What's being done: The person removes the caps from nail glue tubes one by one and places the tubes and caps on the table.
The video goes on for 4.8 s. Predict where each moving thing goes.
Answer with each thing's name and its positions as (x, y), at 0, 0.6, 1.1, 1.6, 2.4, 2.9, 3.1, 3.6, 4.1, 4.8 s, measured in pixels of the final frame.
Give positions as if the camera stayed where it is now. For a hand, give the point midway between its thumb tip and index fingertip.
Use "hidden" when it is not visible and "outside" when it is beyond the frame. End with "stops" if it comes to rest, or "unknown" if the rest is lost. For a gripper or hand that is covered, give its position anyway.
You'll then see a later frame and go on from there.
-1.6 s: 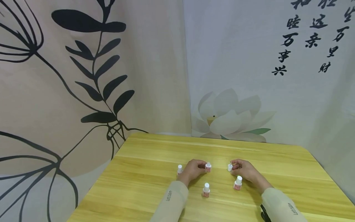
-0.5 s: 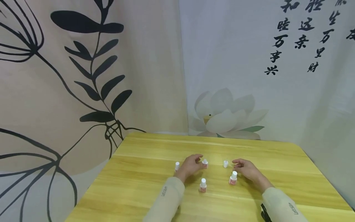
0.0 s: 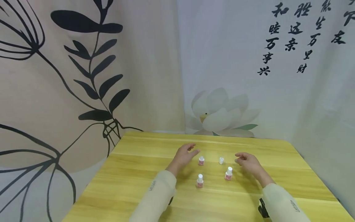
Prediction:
left hand: (195, 147) (205, 143) (220, 154) (226, 161) (226, 163) (227, 164) (227, 165) (228, 167) stops
right hand: (232, 158) (231, 156) (235, 166) (233, 172) (226, 174) stops

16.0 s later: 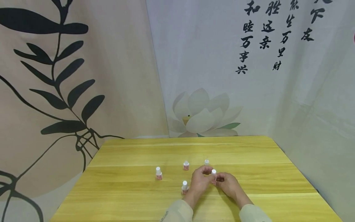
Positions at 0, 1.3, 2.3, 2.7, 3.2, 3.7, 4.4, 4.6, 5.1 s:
white glue cap with brush: (214, 172) (214, 172) (214, 172) (214, 171) (213, 168) (211, 168) (210, 168) (208, 168) (207, 168)
left hand: (212, 172) (212, 174) (212, 173) (212, 171) (211, 170) (209, 170) (207, 169) (205, 169) (203, 168)

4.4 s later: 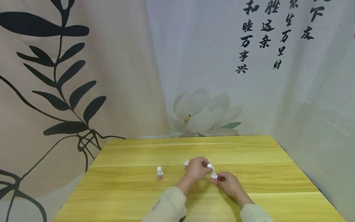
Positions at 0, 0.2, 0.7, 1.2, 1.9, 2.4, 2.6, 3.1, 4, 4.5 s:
left hand: (208, 168) (206, 168) (203, 168) (203, 169) (202, 170) (201, 170) (201, 169) (199, 169) (200, 168) (201, 166)

